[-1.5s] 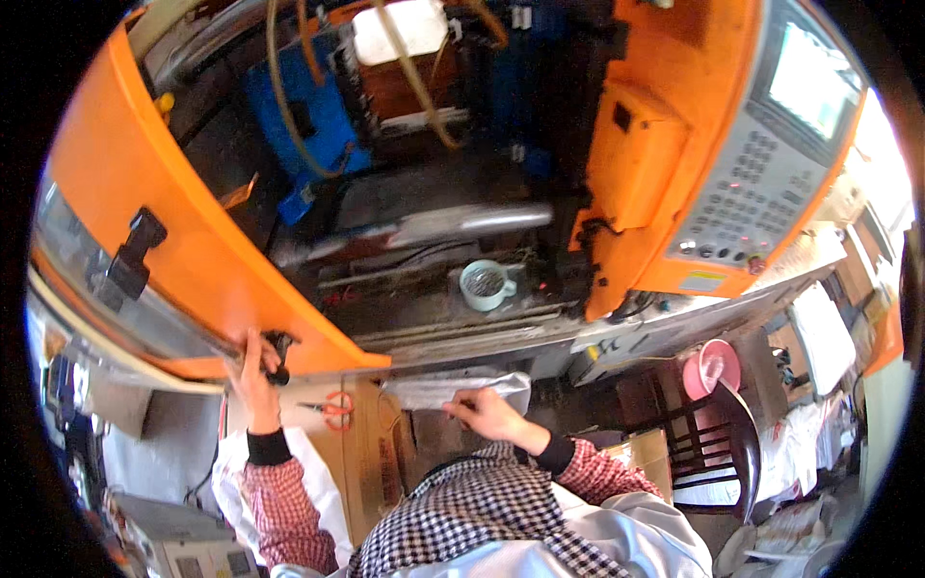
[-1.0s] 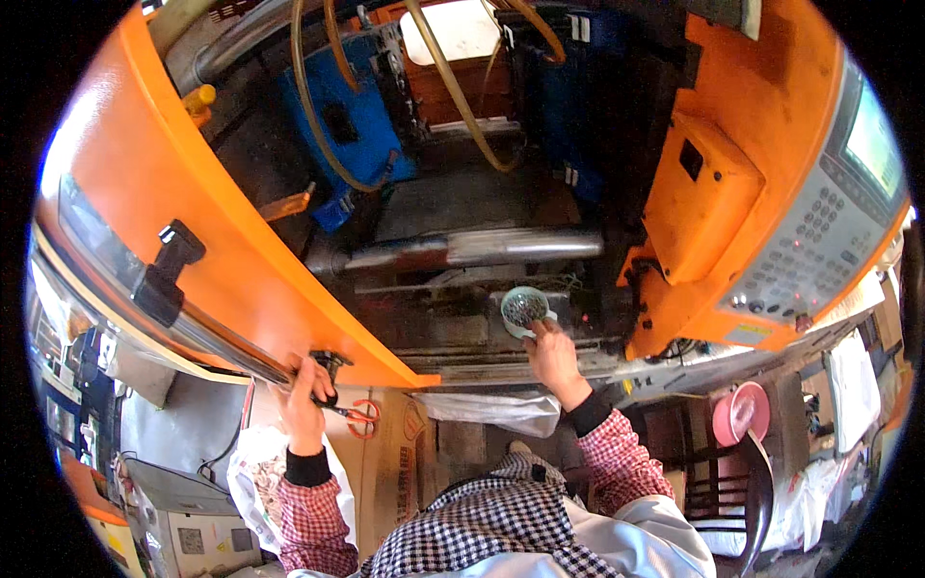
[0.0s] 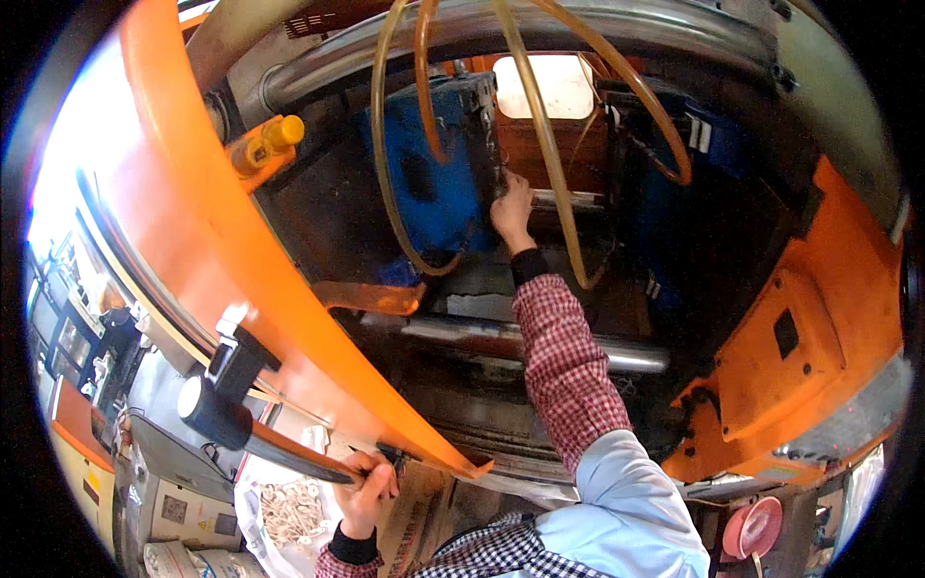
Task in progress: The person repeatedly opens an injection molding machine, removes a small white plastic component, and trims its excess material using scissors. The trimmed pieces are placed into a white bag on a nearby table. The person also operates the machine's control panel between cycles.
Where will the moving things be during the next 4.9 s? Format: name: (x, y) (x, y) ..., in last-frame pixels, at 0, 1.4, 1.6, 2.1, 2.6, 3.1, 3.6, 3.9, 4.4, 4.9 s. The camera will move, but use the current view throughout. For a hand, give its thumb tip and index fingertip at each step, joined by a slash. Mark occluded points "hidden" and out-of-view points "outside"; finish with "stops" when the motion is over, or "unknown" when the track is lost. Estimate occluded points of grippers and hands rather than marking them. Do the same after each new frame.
orange sliding machine safety door: (210, 282) (224, 295) (298, 259) (516, 364) (476, 409) (306, 402) stops
white molded plastic sprue with discs: hidden hidden hidden hidden hidden hidden (325, 524) (324, 525) (318, 531) (324, 560)
left hand: (383, 464)/(373, 483) (380, 472)/(378, 479) (427, 478)/(422, 479) (673, 520)/(664, 494) (747, 517)/(753, 485) (491, 550)/(490, 527) outside (337, 553)/(321, 542) (318, 548)/(315, 546) (326, 566)/(334, 566)
right hand: (502, 200)/(506, 173) (486, 262)/(490, 242) (560, 445)/(570, 447) (544, 515)/(549, 504) (564, 515)/(566, 508) (428, 512)/(416, 517) (336, 518)/(331, 509) (350, 513)/(344, 509) (322, 506)/(322, 504) (402, 462)/(409, 445)

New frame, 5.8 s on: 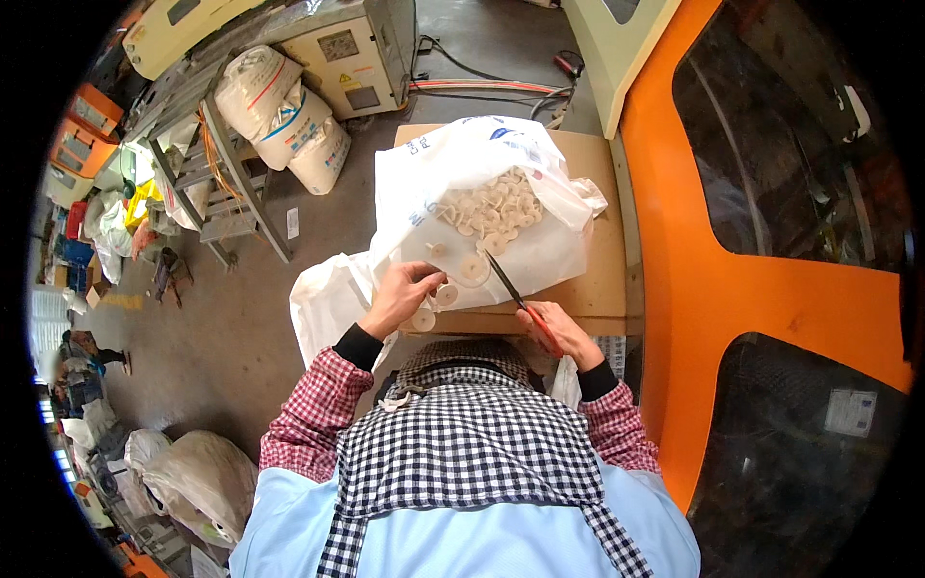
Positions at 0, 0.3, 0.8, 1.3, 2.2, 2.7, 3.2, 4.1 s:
red-handled scissors: (525, 308) (530, 302) (536, 294) (532, 294) (527, 291) (510, 320) stops
white molded plastic sprue with discs: (447, 283) (449, 278) (449, 269) (453, 268) (447, 262) (454, 269) (442, 269) (442, 259)
left hand: (441, 278)/(444, 281) (443, 274)/(444, 275) (446, 263)/(447, 264) (451, 258)/(452, 259) (439, 252)/(442, 259) (454, 273)/(457, 276) (456, 276)/(456, 278) (458, 265)/(456, 265)
right hand: (519, 312)/(531, 325) (520, 306)/(538, 321) (528, 293)/(529, 305) (520, 295)/(538, 309) (516, 290)/(515, 314) (510, 308)/(506, 349) stops

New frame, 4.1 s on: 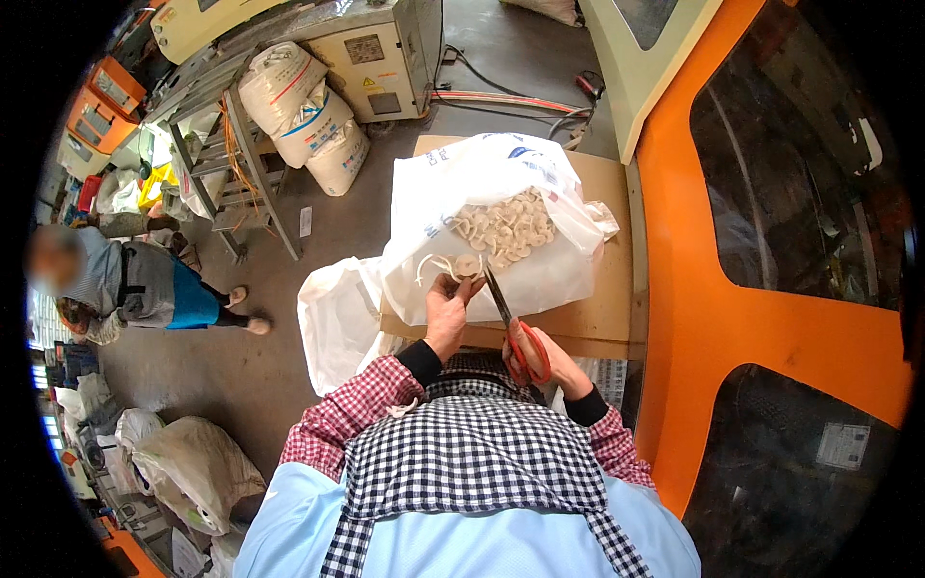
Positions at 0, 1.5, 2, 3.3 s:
red-handled scissors: (515, 332) (509, 315) (619, 310) hidden
white molded plastic sprue with discs: (452, 272) (458, 266) (409, 327) hidden
left hand: (468, 278)/(466, 279) (479, 272)/(479, 271) (413, 340)/(417, 336) (419, 277)/(406, 258)
right hand: (515, 318)/(512, 361) (497, 315)/(512, 333) (610, 312)/(615, 325) (577, 263)/(583, 260)

